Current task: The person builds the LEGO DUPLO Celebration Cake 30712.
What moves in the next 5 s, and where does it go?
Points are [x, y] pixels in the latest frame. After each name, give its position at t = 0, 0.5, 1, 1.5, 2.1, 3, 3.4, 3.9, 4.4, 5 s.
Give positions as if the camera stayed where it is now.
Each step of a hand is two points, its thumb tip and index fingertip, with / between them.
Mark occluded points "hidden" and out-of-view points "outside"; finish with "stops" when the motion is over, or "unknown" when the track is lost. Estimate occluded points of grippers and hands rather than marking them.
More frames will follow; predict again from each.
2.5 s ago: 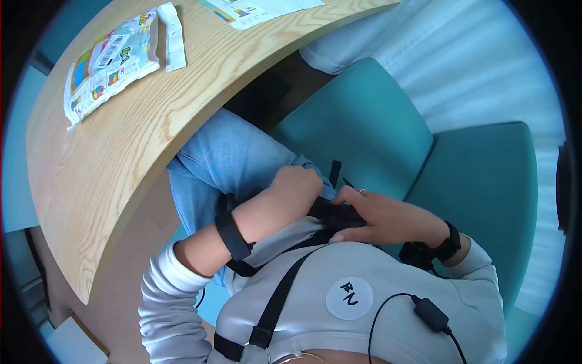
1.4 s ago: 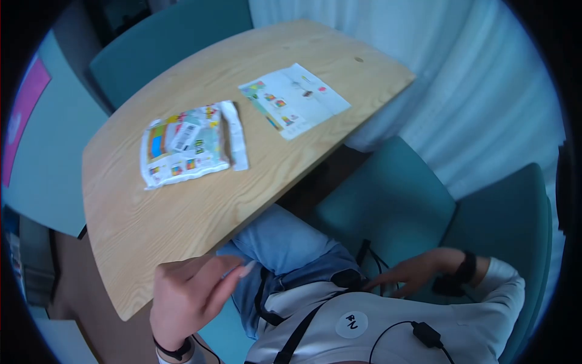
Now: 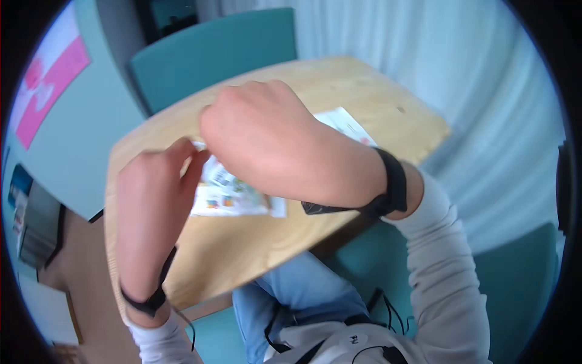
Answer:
printed plastic DUPLO bag: [229, 187] [229, 187] [229, 187] [229, 187] [229, 187] [229, 187] [229, 187] [207, 150] [197, 127] [145, 152]
left hand: [198, 156]/[186, 160] [178, 123]/[176, 124] [187, 141]/[184, 143] [182, 144]/[181, 147] [185, 148]/[183, 152] [186, 151]/[182, 150] [184, 161]/[158, 171] [178, 120]/[170, 127] [171, 87]/[163, 96] [105, 126]/[103, 135]
right hand: [225, 146]/[235, 139] [198, 110]/[201, 108] [209, 131]/[210, 130] [211, 139]/[212, 139] [209, 139]/[207, 136] [209, 140]/[211, 140] [231, 101]/[231, 90] [231, 97]/[231, 85] [225, 101]/[225, 88] [223, 103]/[226, 89]

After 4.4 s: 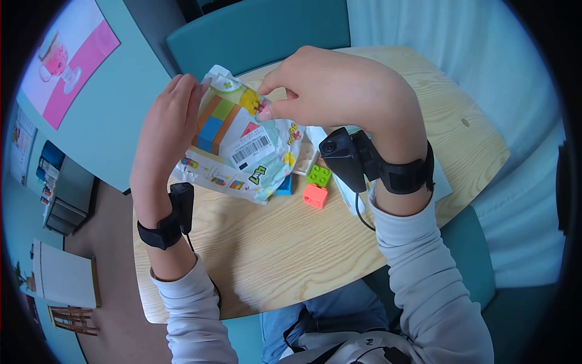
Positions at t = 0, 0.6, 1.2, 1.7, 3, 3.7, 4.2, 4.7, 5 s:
printed plastic DUPLO bag: [236, 141] [178, 148] [177, 171] stops
white curved brick: [305, 158] [305, 158] [305, 158] [279, 212] [290, 248] [248, 220] stops
brown 2x4 plate: hidden [325, 170] [325, 170] hidden [323, 249] stops
yellow 2x2 brick: hidden [267, 186] [267, 186] [267, 186] [267, 186] [272, 184] [244, 115] [221, 113] [210, 117]
left hand: [202, 84]/[193, 94] [131, 119]/[130, 128] [154, 128]/[145, 118] [128, 143]/[123, 121] [280, 263]/[275, 229] [269, 194]/[271, 165] [238, 117]/[256, 110] [203, 88]/[244, 94] [199, 89]/[230, 100]
right hand: [273, 107]/[273, 86] [270, 110]/[274, 87] [328, 148]/[310, 144] [282, 231]/[282, 202] [323, 249]/[327, 236] [312, 203]/[306, 176] [294, 189]/[299, 168] [307, 164]/[313, 145] [318, 170]/[320, 152]

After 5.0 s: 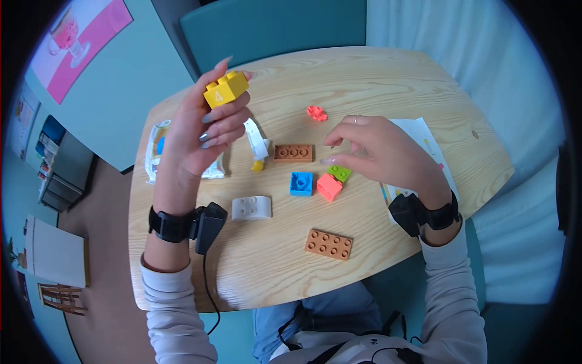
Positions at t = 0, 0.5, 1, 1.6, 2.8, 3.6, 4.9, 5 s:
yellow 2x2 brick: [226, 89] [239, 89] [253, 98] [277, 177] [268, 181] stops
blue 2x2 brick: [301, 184] [301, 184] [301, 184] [301, 184] [290, 143] [263, 140] [226, 158] [227, 160]
coral 2x2 brick: [329, 187] [329, 187] [329, 187] [329, 187] [338, 162] [316, 250] stops
left hand: [217, 58]/[250, 74] [224, 62]/[264, 73] [248, 65]/[268, 79] [285, 188]/[276, 172] [288, 161]/[278, 130] [279, 153]/[256, 111] [248, 159]/[232, 122] [257, 167]/[238, 132]
right hand: [334, 160]/[337, 142] [346, 180]/[334, 157] [349, 178]/[337, 147] [345, 179]/[334, 153] [351, 162]/[338, 133] [330, 248]/[313, 242] [338, 262]/[315, 242] [336, 265]/[313, 244]

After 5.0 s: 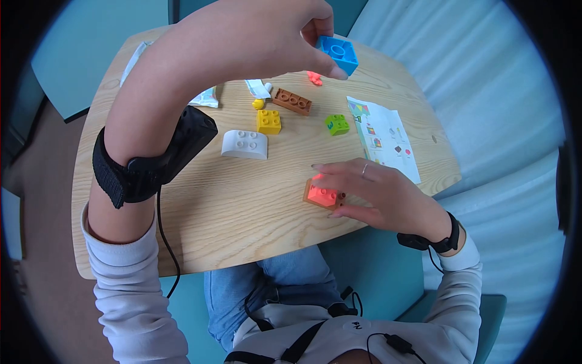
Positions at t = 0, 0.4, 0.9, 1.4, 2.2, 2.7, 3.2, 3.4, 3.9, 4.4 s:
brown 2x4 plate: [323, 197] [323, 197] [323, 197] [328, 205] [315, 190] [418, 181] [338, 185] hidden hidden hidden
blue 2x2 brick: [337, 56] [334, 56] [330, 57] [329, 59] [383, 15] [400, 87] [358, 176] [330, 190] [326, 179] [324, 179]
coral 2x2 brick: [323, 192] [325, 188] [323, 188] [325, 183] [310, 172] [411, 164] [313, 171] [315, 179] [310, 179] [303, 178]
right hand: [341, 209]/[327, 183] [331, 204]/[337, 175] [328, 213]/[351, 181] [325, 198]/[336, 170] [308, 191]/[317, 158] [393, 125]/[457, 67] [361, 194]/[372, 174] [327, 205]/[340, 185] [334, 190]/[331, 164] [338, 140]/[341, 117]

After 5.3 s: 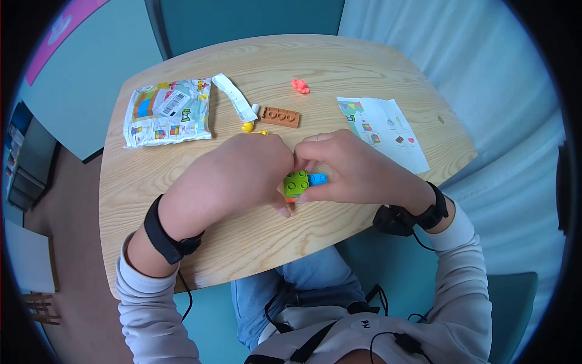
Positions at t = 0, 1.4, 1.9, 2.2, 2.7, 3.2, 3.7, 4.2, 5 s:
yellow 2x2 brick: [261, 134] [261, 134] [261, 134] [261, 134] [261, 134] [277, 141] [349, 155] [339, 185] [331, 189]
lime green 2x2 brick: [296, 184] [312, 177] [312, 191] [308, 187] [316, 199] [313, 200] [309, 198] stops
blue 2x2 brick: [317, 180] [329, 201] [329, 203] [327, 201] [329, 202] [328, 197] [328, 198] [326, 197] [324, 205]
coral 2x2 brick: [291, 199] [307, 197] [301, 195] [303, 197] hidden hidden hidden hidden hidden
left hand: [286, 212]/[270, 179] [296, 202]/[297, 175] [296, 202]/[295, 176] [295, 202]/[295, 179] [303, 213]/[298, 189] [304, 217]/[288, 197] [310, 218]/[287, 193] [313, 217]/[297, 186] [310, 216]/[294, 190]
right hand: [301, 197]/[299, 172] [318, 194]/[314, 171] [332, 183]/[302, 177] [328, 180]/[309, 175] [322, 134]/[323, 134] [281, 148]/[276, 131] [359, 141]/[341, 147] [345, 202]/[333, 173] [340, 200]/[336, 181]

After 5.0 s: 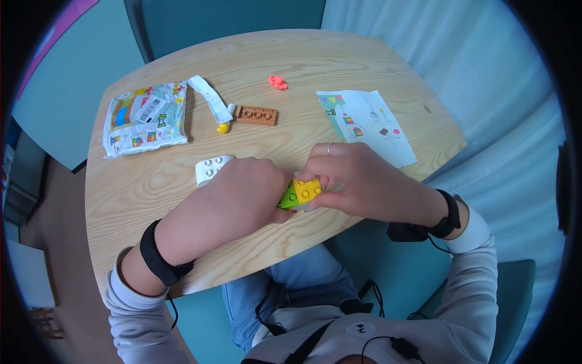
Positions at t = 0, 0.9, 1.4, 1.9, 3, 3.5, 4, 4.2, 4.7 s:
coral flower piece: [277, 83] [276, 82] [297, 106] [301, 168] [314, 173] [313, 172] [315, 169] [313, 170] [311, 178]
left hand: [289, 217]/[271, 191] [289, 215]/[266, 194] [294, 219]/[270, 187] [295, 219]/[256, 195] [294, 217]/[269, 186] [295, 217]/[274, 184] [288, 213]/[276, 188] [287, 214]/[276, 189] [264, 214]/[228, 181]
right hand: [317, 201]/[312, 180] [275, 87]/[276, 75] [300, 95]/[295, 99] [304, 149]/[299, 161] [317, 159]/[316, 166] [322, 156]/[323, 145] [322, 178]/[324, 162] [314, 177]/[330, 160] [239, 148]/[237, 131]

